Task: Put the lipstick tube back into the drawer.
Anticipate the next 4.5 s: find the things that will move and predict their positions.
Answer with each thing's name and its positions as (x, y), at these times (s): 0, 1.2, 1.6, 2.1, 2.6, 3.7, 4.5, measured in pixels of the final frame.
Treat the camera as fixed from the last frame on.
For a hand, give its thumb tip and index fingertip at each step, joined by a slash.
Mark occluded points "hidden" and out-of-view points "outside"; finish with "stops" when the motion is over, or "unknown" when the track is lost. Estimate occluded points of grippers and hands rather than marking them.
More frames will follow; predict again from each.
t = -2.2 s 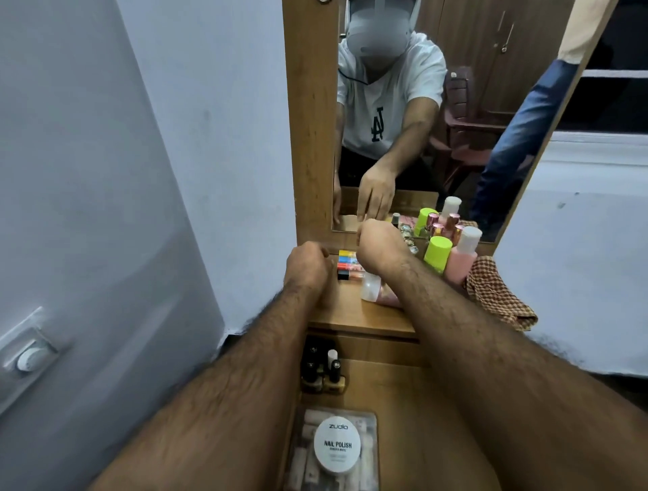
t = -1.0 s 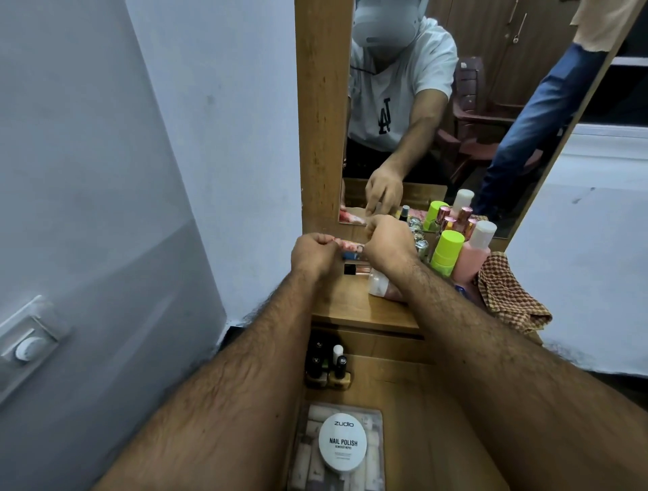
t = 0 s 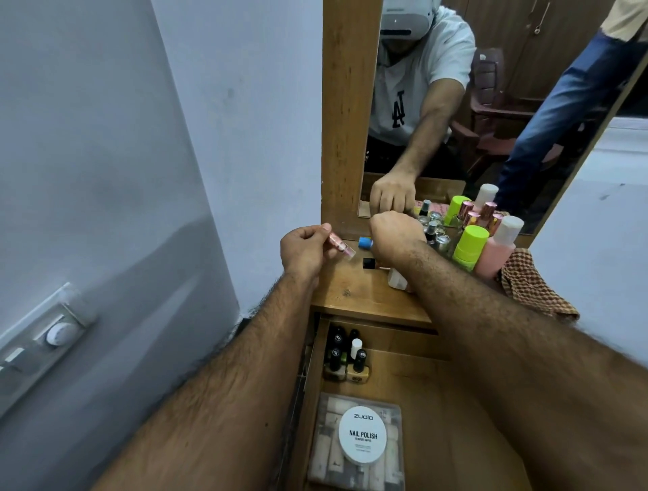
red lip balm tube: (341, 245) (426, 391) (412, 374) (399, 362) stops
blue lip balm tube: (368, 244) (466, 387) (444, 364) (428, 354) (419, 379) (398, 369) (399, 371)
left hand: (326, 226)/(327, 229) (400, 376)/(401, 376) (392, 374)/(385, 365) (389, 381)/(406, 367) (396, 383)/(401, 362) (393, 393)/(395, 361) (388, 388)/(382, 353)
right hand: (380, 240)/(376, 235) (452, 371)/(449, 387) (425, 378)/(431, 383) (411, 363)/(423, 362) (426, 383)/(423, 379) (413, 371)/(419, 369) (420, 376)/(422, 373)

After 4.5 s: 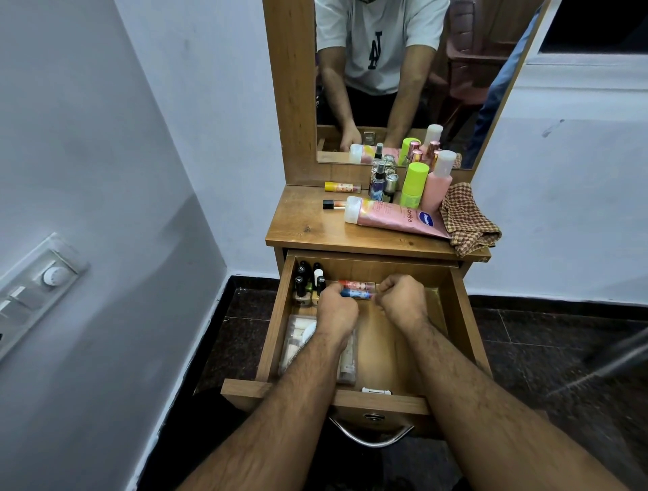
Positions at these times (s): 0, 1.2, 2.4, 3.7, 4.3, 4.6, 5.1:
yellow lip balm tube: (342, 187) (342, 187) (342, 187) (318, 161) (400, 288) (375, 330) (358, 308)
clear lipstick tube with black cap: (335, 205) (335, 205) (336, 202) (301, 201) (362, 296) (356, 295) (340, 288)
left hand: (346, 306)/(342, 281) (348, 311)/(351, 283) (338, 201)/(337, 192) (295, 203)/(300, 196) (349, 290)/(357, 287) (343, 287)/(345, 282) (328, 284)/(333, 275)
right hand: (375, 297)/(376, 293) (380, 302)/(379, 297) (361, 171)/(347, 173) (323, 165)/(330, 159) (398, 294)/(404, 292) (378, 329)/(378, 325) (363, 304)/(360, 299)

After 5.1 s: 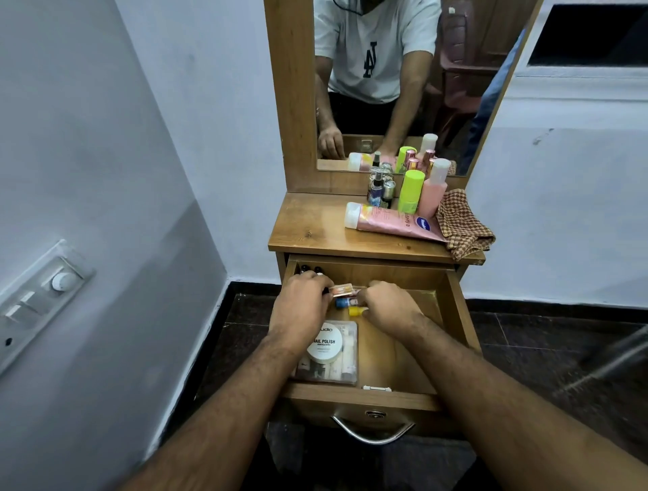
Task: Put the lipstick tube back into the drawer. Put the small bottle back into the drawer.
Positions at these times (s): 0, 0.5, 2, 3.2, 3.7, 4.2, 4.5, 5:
clear lipstick tube with black cap: (341, 291) (336, 293) (360, 310) hidden hidden hidden hidden (351, 310)
left hand: (330, 287)/(334, 279) (324, 288)/(327, 279) (345, 307)/(351, 301) (353, 317)/(351, 321) (353, 317)/(351, 320) (359, 304)/(363, 304) (379, 275)/(382, 269) (366, 183)/(369, 177)
right hand: (363, 306)/(360, 302) (370, 304)/(371, 300) (366, 316)/(368, 305) (376, 297)/(369, 287) (379, 312)/(376, 306) (382, 297)/(381, 296) (398, 271)/(399, 273) (406, 179)/(398, 177)

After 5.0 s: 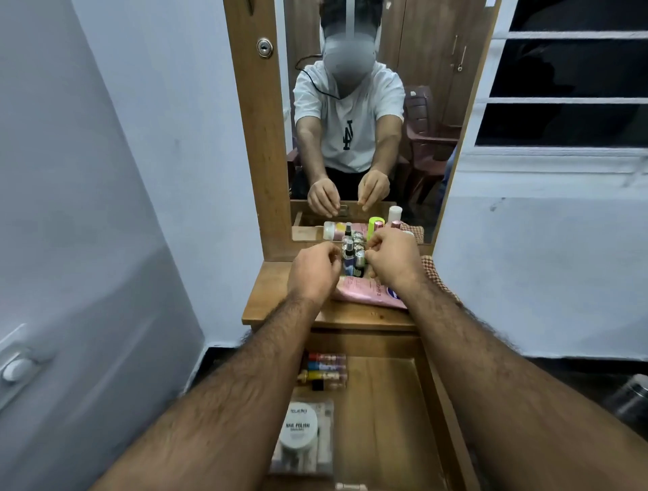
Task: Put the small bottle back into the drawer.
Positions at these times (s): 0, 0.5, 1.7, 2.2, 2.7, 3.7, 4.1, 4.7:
small spray bottle with blue label: (348, 260) (349, 260) (323, 272) (348, 351) (349, 358) (353, 352) stops
small dark roll-on bottle: (359, 262) hidden (374, 274) (387, 351) (380, 362) (366, 352) stops
left hand: (336, 257)/(339, 251) (348, 262)/(339, 255) (327, 269)/(316, 266) (351, 353)/(343, 351) (353, 360)/(348, 358) (351, 356)/(347, 344) (351, 357)/(347, 348) (348, 360)/(344, 350)
right hand: (373, 252)/(365, 251) (370, 250)/(362, 245) (382, 279)/(381, 272) (389, 354)/(377, 351) (373, 376)/(377, 359) (363, 364)/(367, 351) (365, 363)/(368, 356) (374, 363)/(374, 359)

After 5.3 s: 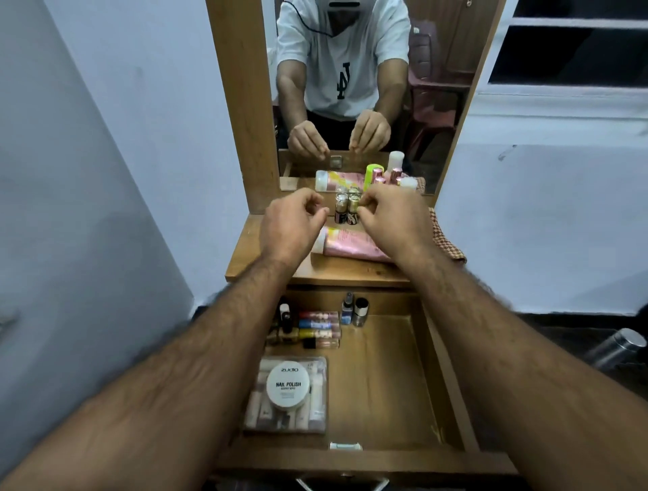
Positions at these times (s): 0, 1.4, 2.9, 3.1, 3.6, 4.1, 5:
small gold patterned bottle: (341, 209) (324, 210) (344, 309) (349, 315) (354, 318) (350, 323) (348, 321)
small gold patterned bottle: (353, 210) (349, 209) (379, 316) (374, 320) (368, 322) stops
left hand: (328, 206)/(321, 198) (321, 208)/(314, 203) (352, 329)/(341, 319) (354, 329)/(344, 326) (351, 332)/(346, 322) (352, 332)/(342, 319) (351, 331)/(339, 316)
right hand: (361, 203)/(362, 204) (354, 193)/(353, 190) (372, 336)/(380, 326) (369, 341)/(376, 335) (364, 340)/(367, 331) (360, 337)/(362, 328) (358, 335)/(363, 321)

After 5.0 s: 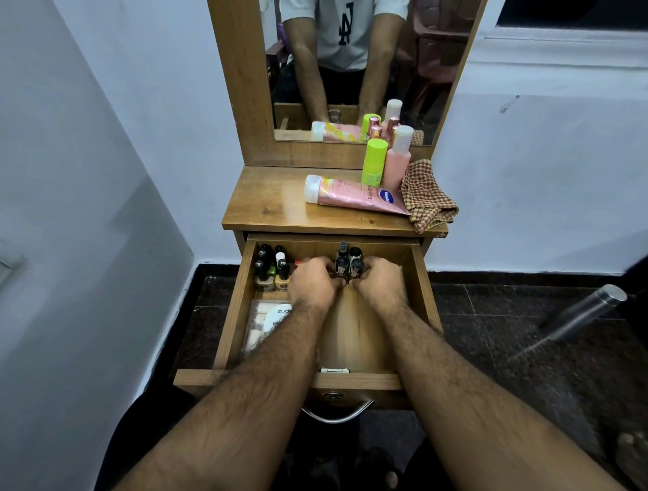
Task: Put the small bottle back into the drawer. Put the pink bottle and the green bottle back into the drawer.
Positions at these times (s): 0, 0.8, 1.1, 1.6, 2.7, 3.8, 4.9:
lime green bottle: (374, 162) (374, 162) (374, 162) (374, 162) (374, 176) (389, 258) (386, 261)
left hand: (344, 279)/(333, 265) (341, 279)/(329, 260) (336, 265)/(332, 259) (379, 155)/(368, 141) (383, 157)/(369, 144) (387, 245)/(384, 267) (379, 287)/(385, 266)
right hand: (350, 283)/(355, 270) (356, 283)/(360, 272) (374, 268)/(367, 264) (400, 173)/(396, 169) (364, 176)/(374, 167) (389, 263)/(393, 256) (398, 275)/(394, 261)

